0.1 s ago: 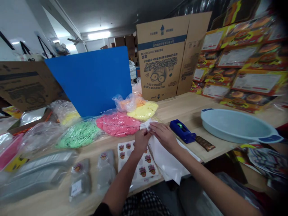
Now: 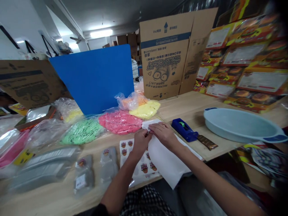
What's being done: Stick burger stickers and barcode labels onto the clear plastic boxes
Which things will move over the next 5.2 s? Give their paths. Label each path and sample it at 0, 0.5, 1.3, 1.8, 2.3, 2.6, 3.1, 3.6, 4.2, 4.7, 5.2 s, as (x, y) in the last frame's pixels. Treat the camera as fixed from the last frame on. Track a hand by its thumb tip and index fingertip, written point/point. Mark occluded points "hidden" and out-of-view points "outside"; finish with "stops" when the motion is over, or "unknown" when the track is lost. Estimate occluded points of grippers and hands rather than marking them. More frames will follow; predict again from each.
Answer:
clear plastic box: (108, 166) (108, 166) (108, 166) (108, 166) (107, 164) (107, 164) (107, 163) (104, 160) (83, 174) (85, 172) (85, 172)
white label backing sheet: (169, 157) (154, 182) (147, 170) (141, 167) (141, 167) (141, 167) (141, 167) (141, 167) (152, 165) (150, 164) (167, 166)
white barcode label: hidden hidden (132, 145) (121, 151) (108, 168) (109, 169) (109, 170) (100, 170) (80, 183) (82, 180) (82, 180)
left hand: (150, 134)/(148, 139) (141, 147)/(138, 150) (132, 152)/(137, 146) (115, 168)/(115, 155) (112, 180)/(103, 159) (112, 180)/(103, 159) (112, 180)/(104, 159) (103, 180)/(95, 159) (84, 187)/(80, 170) (134, 161)/(126, 148) unknown
right hand: (152, 131)/(147, 129) (142, 140)/(142, 143) (134, 147)/(131, 144) (122, 151)/(124, 151) (107, 166)/(110, 168) (108, 167)/(111, 168) (107, 169)/(109, 159) (106, 162)/(108, 166) (146, 144)/(149, 138) (147, 137)/(152, 139) (179, 155)/(181, 153)

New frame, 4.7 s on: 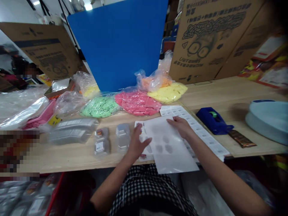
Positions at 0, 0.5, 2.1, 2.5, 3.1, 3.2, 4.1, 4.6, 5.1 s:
white label backing sheet: (169, 145) (191, 151) (225, 158) (208, 158) (212, 169) (211, 171) (219, 179) (207, 154) (217, 169)
white barcode label: hidden hidden (165, 148) (164, 148) (165, 148) (164, 149) (159, 146) (156, 145) (177, 157)
right hand: (167, 120)/(172, 122) (210, 143)/(211, 141) (184, 161)/(177, 156) (212, 149)/(209, 141) (211, 151)/(204, 148) (213, 152)/(205, 151) (194, 154)/(185, 149) (227, 147)/(225, 152) (223, 153)/(221, 162)

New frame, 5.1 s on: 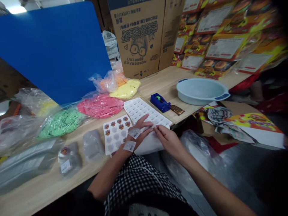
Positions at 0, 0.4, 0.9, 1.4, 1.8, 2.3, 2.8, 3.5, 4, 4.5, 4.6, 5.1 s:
white label backing sheet: (151, 143) (153, 149) (156, 152) (153, 151) (152, 149) (150, 147) (216, 140) (248, 146) (213, 156) (190, 135) (191, 136) (201, 150)
white barcode label: (130, 146) (132, 149) (133, 150) (133, 151) (133, 152) (131, 150) (121, 141) (123, 144) (121, 148) stops
white barcode label: (135, 133) (139, 139) (139, 140) (139, 143) (138, 144) (135, 139) (120, 128) (124, 131) (121, 136) stops
left hand: (153, 130)/(149, 115) (152, 133)/(152, 120) (151, 132)/(152, 122) (151, 134)/(150, 120) (150, 135)/(149, 121) (148, 132)/(145, 119) (139, 123)/(127, 111) (144, 127)/(131, 114) (141, 130)/(128, 117) stops
right hand: (154, 129)/(156, 136) (155, 129)/(158, 133) (156, 132)/(154, 133) (155, 133)/(153, 134) (154, 134)/(152, 134) (155, 135)/(153, 135) (245, 132)/(245, 130) outside/(282, 152) (204, 156)/(200, 153) (195, 148)/(193, 144) (197, 148)/(194, 145) (213, 160)/(210, 160)

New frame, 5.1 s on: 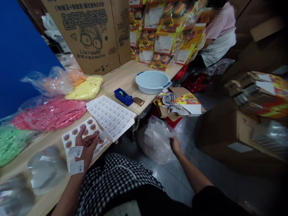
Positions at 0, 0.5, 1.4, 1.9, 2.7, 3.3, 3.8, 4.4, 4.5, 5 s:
white barcode label: (77, 167) (72, 171) (68, 177) (66, 187) outside outside outside stops
white barcode label: (76, 152) (70, 155) (67, 160) (70, 173) outside outside (25, 206) stops
white barcode label: (104, 136) (98, 136) (94, 141) (71, 152) (24, 175) (10, 189) (17, 191) (27, 191) (27, 192) (33, 190)
left hand: (100, 137)/(85, 126) (95, 139)/(80, 128) (93, 142)/(78, 132) (86, 151)/(83, 142) (39, 195)/(7, 185) (23, 189)/(7, 183) (52, 189)/(22, 178) stops
right hand: (169, 137)/(167, 138) (160, 116)/(161, 110) (157, 130)/(159, 127) (103, 130)/(105, 144) (35, 169)/(46, 166) (23, 180)/(27, 166) (26, 183)/(35, 178) (34, 185)/(39, 182) (34, 185)/(39, 182) (41, 185)/(42, 181)

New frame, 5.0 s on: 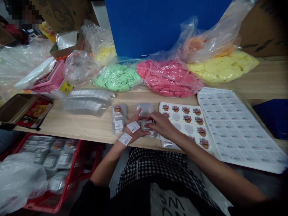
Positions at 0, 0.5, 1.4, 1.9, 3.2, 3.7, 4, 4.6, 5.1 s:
white barcode label: (125, 139) (121, 144) (121, 146) (121, 147) (114, 146) (107, 146) (104, 144) (86, 143) (91, 138)
white barcode label: (133, 127) (131, 133) (131, 134) (131, 135) (120, 132) (112, 130) (110, 127) (98, 123) (98, 124)
white barcode label: (147, 125) (147, 133) (147, 133) (147, 133) (141, 128) (134, 123) (134, 123) (131, 124) (116, 121)
clear plastic box: (147, 118) (147, 118) (147, 118) (147, 118) (142, 118) (135, 114) (137, 113) (137, 112) (118, 118)
burger sticker: hidden (166, 115) (165, 115) (158, 110) (141, 107) (132, 102) (134, 102) (137, 100) (115, 108)
left hand: (151, 134)/(140, 107) (148, 141)/(147, 120) (147, 143)/(145, 119) (147, 143)/(145, 119) (144, 138)/(134, 114) (138, 134)/(124, 110) (137, 134)/(124, 109) (131, 140)/(125, 104) (119, 129)/(108, 108)
right hand: (146, 125)/(147, 122) (169, 111)/(167, 113) (167, 111)/(167, 114) (161, 104)/(164, 106) (163, 102)/(162, 103) (147, 118)/(145, 123) (152, 120)/(148, 124) (167, 118)/(157, 114) (159, 122)/(159, 128)

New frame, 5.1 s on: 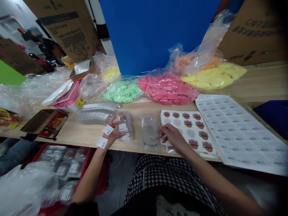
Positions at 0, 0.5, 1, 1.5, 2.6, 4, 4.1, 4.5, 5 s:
white barcode label: (102, 142) (106, 146) (125, 145) (130, 150) (131, 153) (131, 155) stops
white barcode label: (108, 130) (112, 133) (137, 132) (162, 125) (151, 137) stops
burger sticker: (166, 115) (166, 115) (166, 115) (166, 115) (166, 115) (167, 114) (167, 114) (168, 114) (149, 119)
left hand: (125, 134)/(116, 117) (127, 135)/(121, 121) (148, 136)/(147, 126) (153, 148)/(150, 123) (154, 149)/(148, 124) (153, 146)/(154, 144) stops
right hand: (160, 127)/(161, 133) (160, 135)/(163, 142) (140, 128)/(141, 131) (162, 123)/(165, 125) (149, 138)/(152, 134) (169, 111)/(169, 113) (169, 111)/(169, 113) (169, 113)/(168, 116) (150, 116)/(151, 116)

